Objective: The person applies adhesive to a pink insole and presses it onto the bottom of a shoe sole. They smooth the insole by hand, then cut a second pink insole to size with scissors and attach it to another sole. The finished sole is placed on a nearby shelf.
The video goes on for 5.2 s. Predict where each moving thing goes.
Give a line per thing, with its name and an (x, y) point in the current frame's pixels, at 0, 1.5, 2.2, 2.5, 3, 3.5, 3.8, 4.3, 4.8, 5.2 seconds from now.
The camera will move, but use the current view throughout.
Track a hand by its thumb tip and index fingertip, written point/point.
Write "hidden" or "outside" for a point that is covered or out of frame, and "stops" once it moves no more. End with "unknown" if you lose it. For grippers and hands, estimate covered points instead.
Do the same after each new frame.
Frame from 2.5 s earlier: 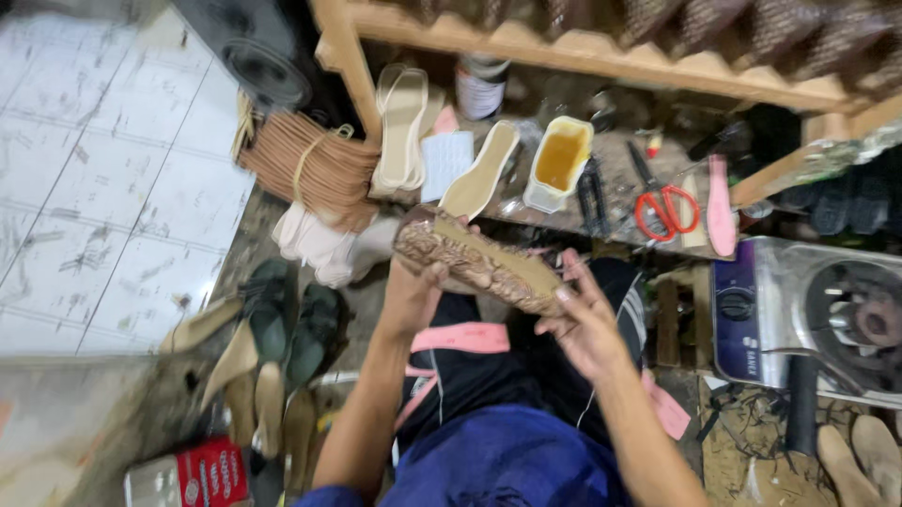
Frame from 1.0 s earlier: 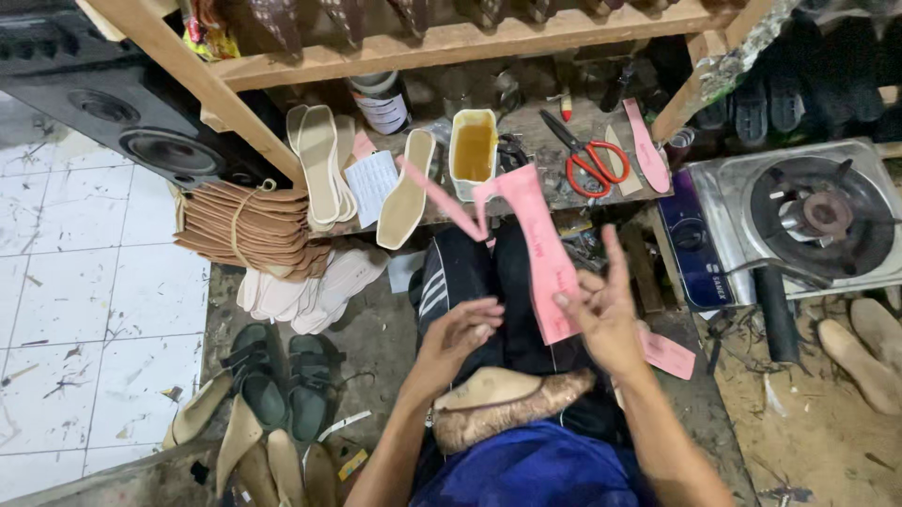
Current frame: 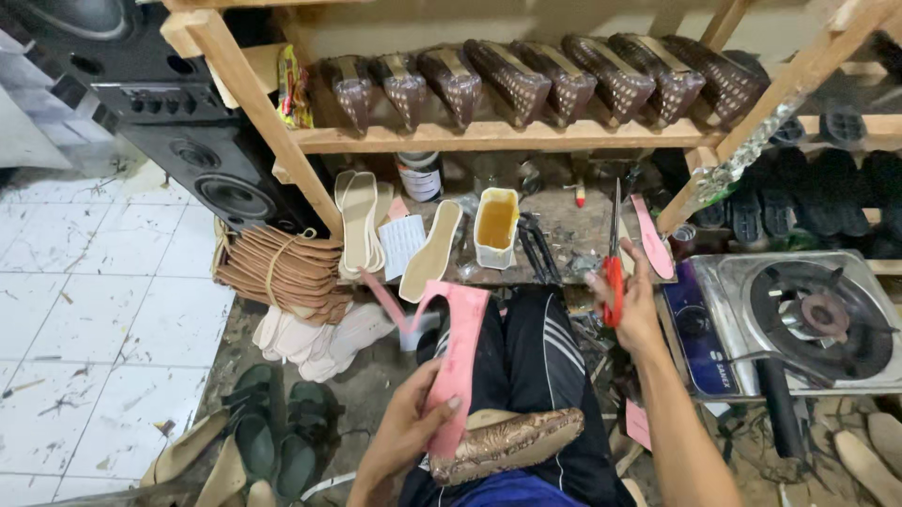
pink insole piece: (455, 366) (401, 363) (384, 302) (403, 292) (415, 297) (424, 315) (441, 332) (454, 362) (451, 405) (452, 417)
red-handled scissors: (613, 265) (505, 392) (517, 401) (517, 407) (519, 409) (517, 412) (527, 415) (528, 415) (526, 414) (523, 405)
left hand: (459, 403)/(460, 365) (468, 343)/(462, 332) (445, 333)/(436, 307) (454, 349)/(420, 290) (454, 358)/(419, 292) (451, 350)/(435, 322) (469, 368)/(452, 334) (462, 355)/(454, 337) (453, 350)/(456, 329) (467, 359)/(472, 339)
right hand: (593, 280)/(622, 242) (481, 412)/(499, 336) (501, 415)/(496, 354) (491, 422)/(499, 373) (492, 414)/(504, 394) (489, 408)/(504, 396) (494, 406)/(508, 390) (492, 398)/(508, 386) (493, 403)/(501, 388) (495, 401)/(501, 389)

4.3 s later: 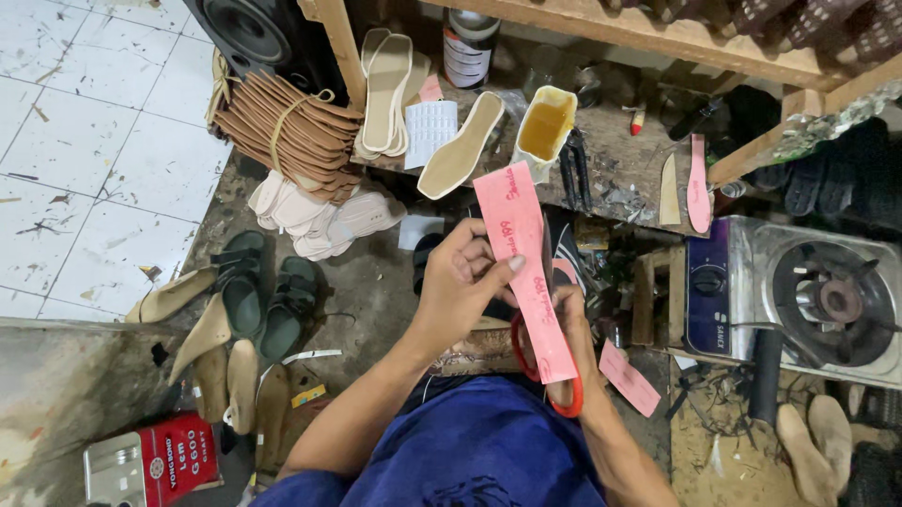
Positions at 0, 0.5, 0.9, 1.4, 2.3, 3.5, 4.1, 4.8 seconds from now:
pink insole piece: (526, 268) (513, 313) (507, 327) (489, 344) (428, 243) (482, 235) (491, 257) (527, 305)
red-handled scissors: (552, 338) (549, 336) (552, 327) (559, 319) (537, 313) (541, 326) (542, 336) (560, 334)
left hand: (517, 262)/(509, 240) (506, 254)/(513, 232) (519, 268)/(529, 247) (525, 294)/(540, 275) (501, 254)/(497, 249) (499, 254)/(501, 233) (486, 238)/(478, 234) (521, 276)/(515, 277)
right hand: (532, 315)/(548, 306) (528, 319)/(540, 306) (538, 318)/(542, 307) (549, 318)/(551, 300) (524, 315)/(539, 288) (527, 326)/(538, 308) (527, 333)/(537, 293) (530, 313)/(544, 265)

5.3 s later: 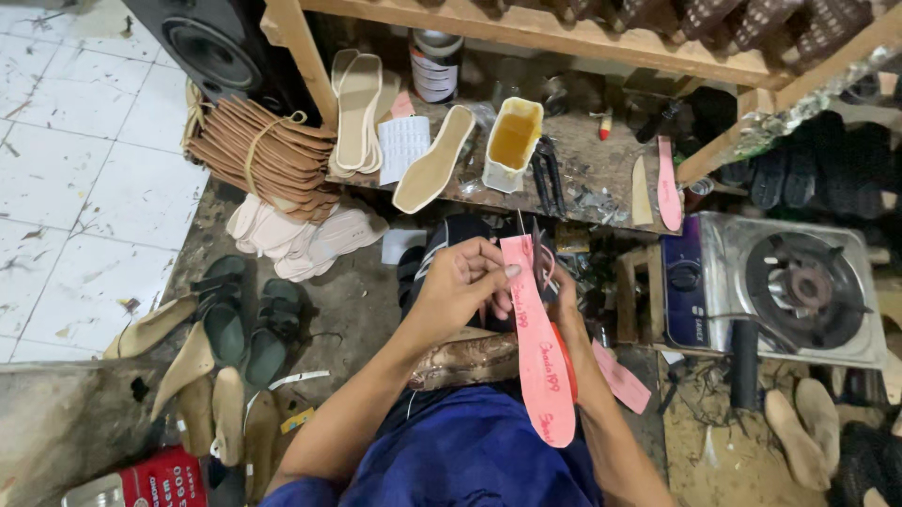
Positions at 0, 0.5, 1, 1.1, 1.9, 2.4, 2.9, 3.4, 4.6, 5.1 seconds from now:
brown shoe on a last: (472, 359) (472, 359) (472, 359) (472, 359) (494, 354) (489, 313) (503, 269) (492, 274) (503, 264) (500, 262)
pink insole piece: (537, 341) (525, 230) (460, 262) (465, 264) (497, 278) (638, 206) (507, 275) (493, 270) (527, 256) (518, 253)
red-handled scissors: (547, 296) (616, 218) (606, 194) stops
black-handled hammer: (744, 356) (744, 356) (744, 356) (744, 356) (744, 356) (744, 356) (744, 356) (744, 356) (749, 337) (751, 385)
thin pink offcut strip: (538, 215) (538, 215) (538, 215) (538, 215) (538, 215) (561, 226) (580, 228) stops
left hand: (513, 272)/(509, 271) (465, 246)/(459, 235) (426, 292)/(429, 283) (430, 293)/(433, 283) (466, 363)/(460, 326) (444, 293)/(444, 283) (439, 252)/(452, 246) (431, 251)/(447, 247) (473, 247)/(468, 232) (475, 244)/(462, 229)
right hand: (528, 312)/(539, 265) (605, 217)/(659, 183) (618, 193)/(652, 196) (624, 205)/(665, 196) (528, 285)/(516, 242) (633, 252)/(682, 210) (551, 283)/(555, 228) (539, 267)/(524, 220) (737, 346)/(799, 332) (707, 327)/(730, 313)

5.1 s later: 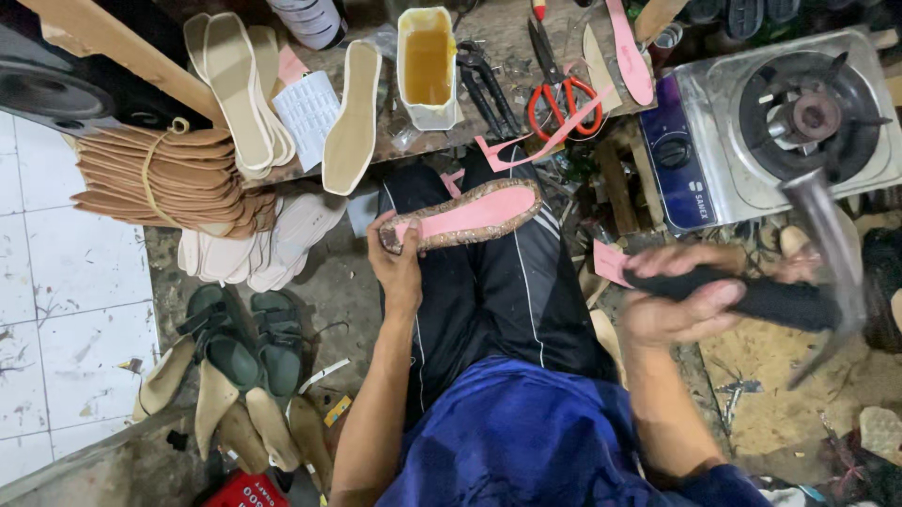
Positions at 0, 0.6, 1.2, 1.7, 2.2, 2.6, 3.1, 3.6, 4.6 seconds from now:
brown shoe on a last: (461, 217) (457, 222) (447, 226) (457, 221) (470, 223) (447, 240) (392, 307) (438, 304) (325, 281)
pink insole piece: (468, 217) (462, 220) (445, 229) (468, 219) (479, 227) (456, 243) (404, 325) (441, 312) (326, 279)
black-handled hammer: (768, 299) (581, 234) (503, 277) (450, 255) (748, 216) (753, 221) stops
thin pink offcut strip: (536, 148) (536, 148) (536, 148) (536, 148) (536, 148) (536, 148) (612, 177) (629, 159) hidden
left hand: (415, 225)/(395, 211) (411, 231)/(390, 216) (357, 243)/(380, 226) (354, 240)/(383, 224) (419, 241)/(410, 221) (388, 265)/(384, 246) (345, 307)/(320, 270) (401, 254)/(428, 230) (261, 296)/(274, 240)
right hand: (704, 274)/(729, 240) (539, 241)/(542, 226) (446, 281)/(453, 250) (429, 285)/(434, 254) (742, 227)/(814, 199) (686, 196)/(760, 158) (658, 197)/(746, 168) (647, 176)/(715, 128) (428, 104)/(394, 93)

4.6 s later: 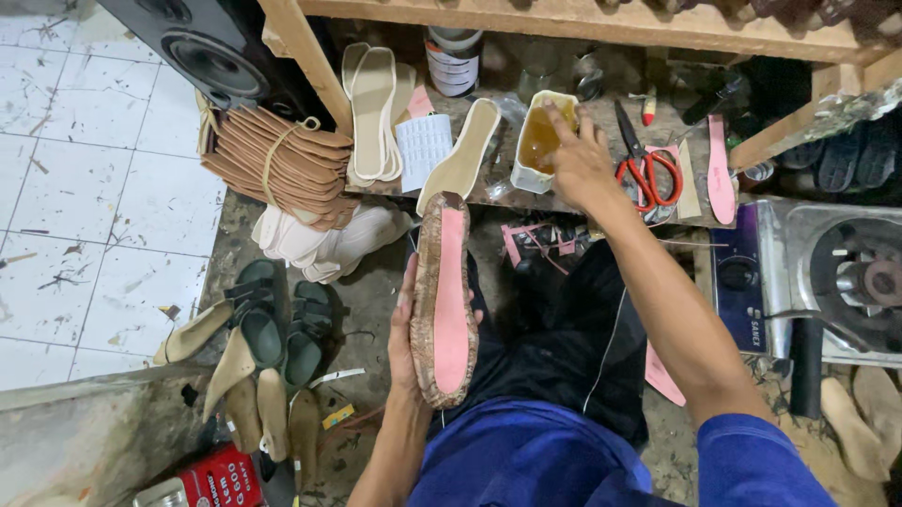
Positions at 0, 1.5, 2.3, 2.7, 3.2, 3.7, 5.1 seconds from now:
brown shoe on a last: (441, 300) (571, 271) (579, 273) (574, 271) (481, 271) (461, 258) outside
pink insole piece: (451, 300) (613, 257) (615, 262) (607, 260) (510, 257) (488, 243) outside
left hand: (405, 299)/(413, 254) (568, 323)/(551, 298) (575, 329)/(560, 299) (569, 325)/(557, 293) (485, 306)/(465, 278) (469, 295)/(448, 267) (853, 405)/(884, 354)
right hand: (560, 177)/(535, 161) (668, 419)/(599, 307) (664, 390)/(605, 321) (666, 390)/(598, 324) (577, 193)/(563, 165) (567, 224)/(548, 215) outside

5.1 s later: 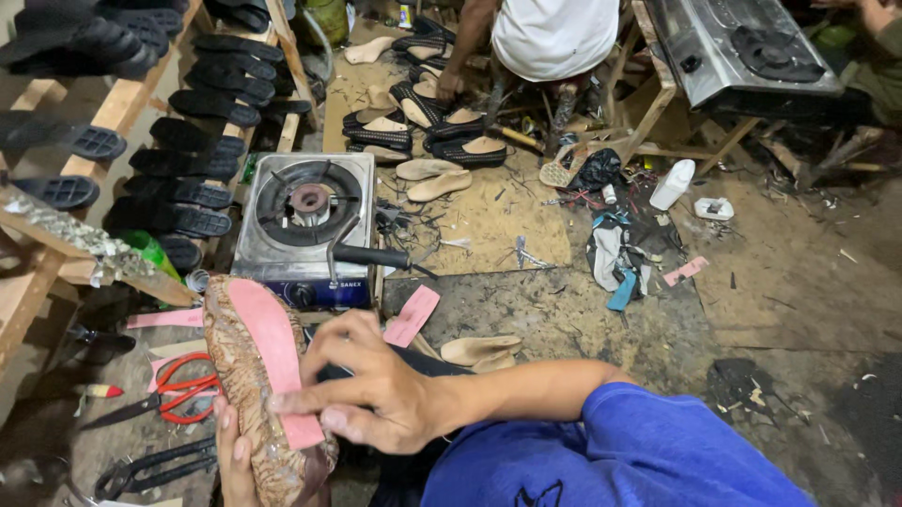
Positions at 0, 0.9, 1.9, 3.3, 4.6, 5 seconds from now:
brown shoe on a last: (257, 387) (251, 405) outside outside outside outside
pink insole piece: (279, 359) (273, 379) outside outside hidden outside
left hand: (298, 438)/(236, 446) (273, 428)/(224, 439) outside outside outside outside
right hand: (339, 424)/(290, 416) (349, 436)/(307, 432) outside outside outside outside

